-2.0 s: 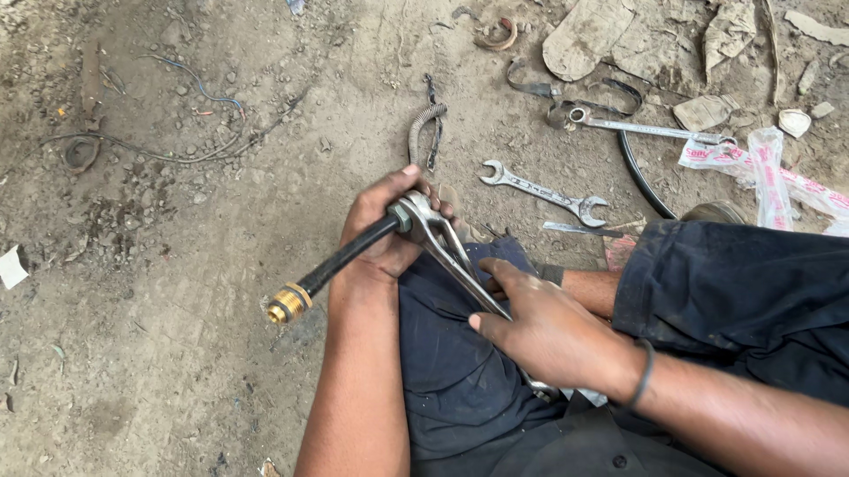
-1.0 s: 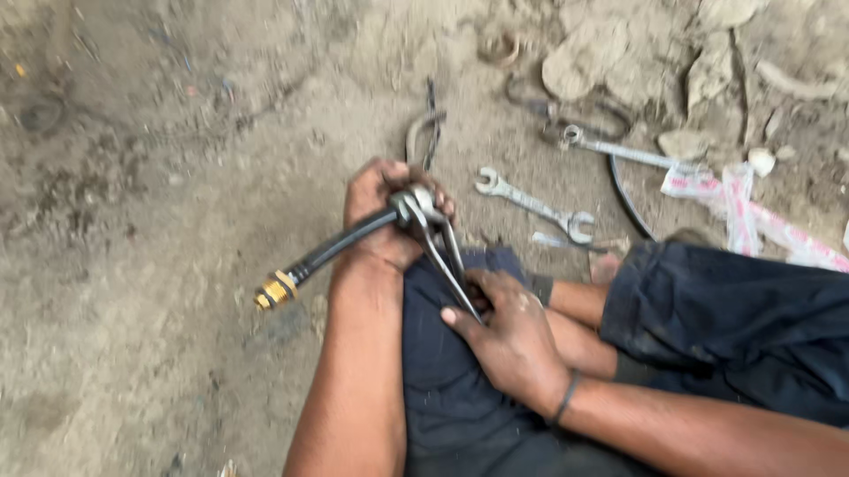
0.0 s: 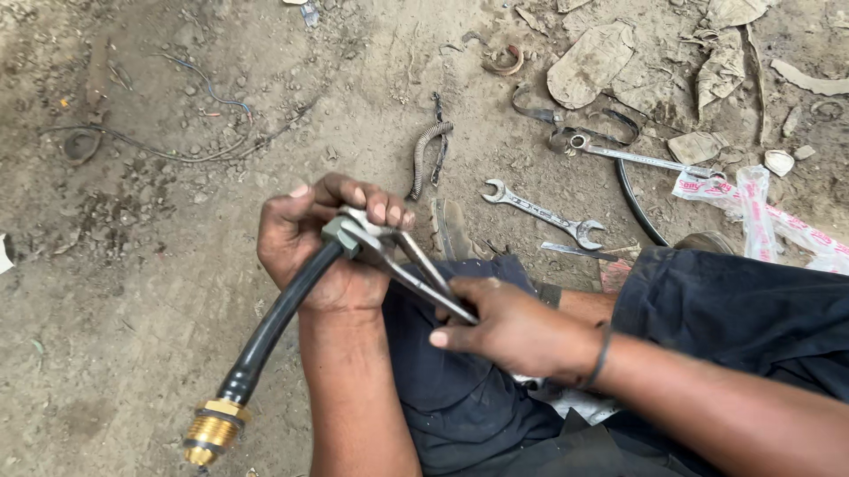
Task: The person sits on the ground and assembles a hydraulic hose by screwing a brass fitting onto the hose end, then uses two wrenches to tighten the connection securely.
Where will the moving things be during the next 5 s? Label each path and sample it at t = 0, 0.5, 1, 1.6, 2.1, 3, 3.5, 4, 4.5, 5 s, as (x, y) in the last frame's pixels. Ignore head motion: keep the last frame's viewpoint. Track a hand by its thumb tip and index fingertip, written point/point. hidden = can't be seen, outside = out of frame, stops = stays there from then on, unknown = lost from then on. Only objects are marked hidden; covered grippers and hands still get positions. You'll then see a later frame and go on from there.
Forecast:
black hose with brass fitting: (276, 322) (278, 300) (315, 264) (357, 220) (373, 225) (370, 231) stops
large open-end wrench: (448, 303) (428, 304) (453, 289) (470, 280) (478, 303) (507, 282) (497, 290) (507, 297) (506, 280) (502, 271)
long shiny ring wrench: (446, 289) (437, 287) (463, 277) (477, 276) (483, 281) (490, 297) stops
left hand: (293, 195)/(353, 193) (307, 188)/(364, 193) (354, 170)/(395, 179) (393, 161)/(443, 187) (403, 162)/(453, 184) (419, 164)/(460, 179) (417, 165)/(461, 180) (416, 165)/(459, 181) (415, 163)/(459, 181) (406, 159)/(453, 181)
right hand: (433, 341)/(447, 318) (406, 328)/(449, 322) (427, 308)/(457, 305) (468, 306)/(486, 276) (488, 342)/(513, 341) (511, 296)/(493, 315) (503, 312)/(485, 326) (511, 316)/(493, 331) (510, 296)/(499, 315) (498, 293)/(496, 315)

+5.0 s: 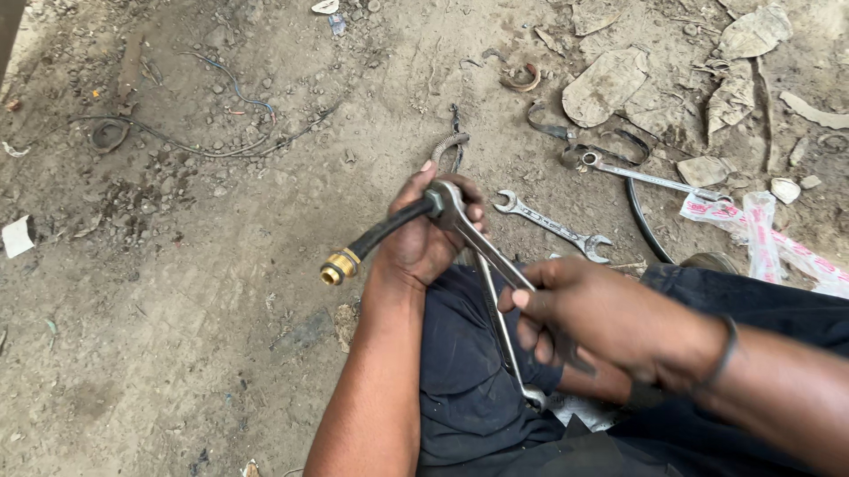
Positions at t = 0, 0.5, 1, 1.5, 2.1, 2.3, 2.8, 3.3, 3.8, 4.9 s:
black hose with brass fitting: (383, 229) (350, 234) (357, 234) (363, 246) (363, 334) (364, 371) (344, 311) (338, 266) (356, 266) (348, 261)
large open-end wrench: (511, 274) (473, 279) (474, 288) (483, 298) (506, 336) (511, 357) (472, 320) (466, 301) (479, 306) (504, 284)
long shiny ring wrench: (495, 302) (474, 288) (478, 286) (483, 289) (496, 318) (499, 335) (469, 308) (471, 296) (484, 299) (479, 301)
left hand: (425, 164)/(468, 187) (401, 175)/(436, 194) (411, 173)/(446, 192) (407, 178)/(446, 197) (414, 235)/(456, 234) (417, 259)/(461, 253) (393, 214)/(433, 225) (385, 183)/(434, 201) (402, 188)/(442, 217) (398, 185)/(432, 206)
right hand: (505, 295)/(502, 317) (463, 301)/(477, 324) (463, 313)/(478, 324) (474, 315)/(490, 298) (489, 367)/(487, 315) (486, 383)/(486, 331) (444, 342)/(469, 333) (436, 316)/(469, 313) (478, 329)/(501, 316) (469, 301)/(488, 308)

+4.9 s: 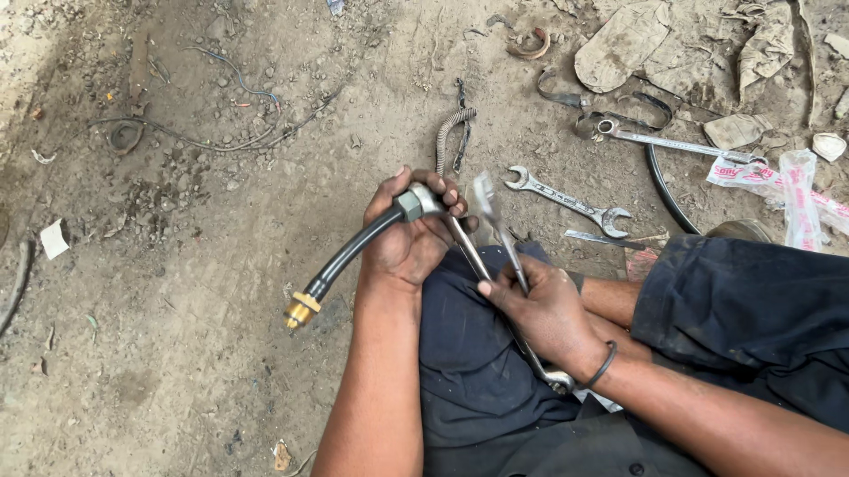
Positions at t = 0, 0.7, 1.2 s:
large open-end wrench: (516, 265) (471, 227) (471, 224)
right hand: (480, 284)/(500, 291) (446, 236)/(465, 235) (448, 236)/(468, 236)

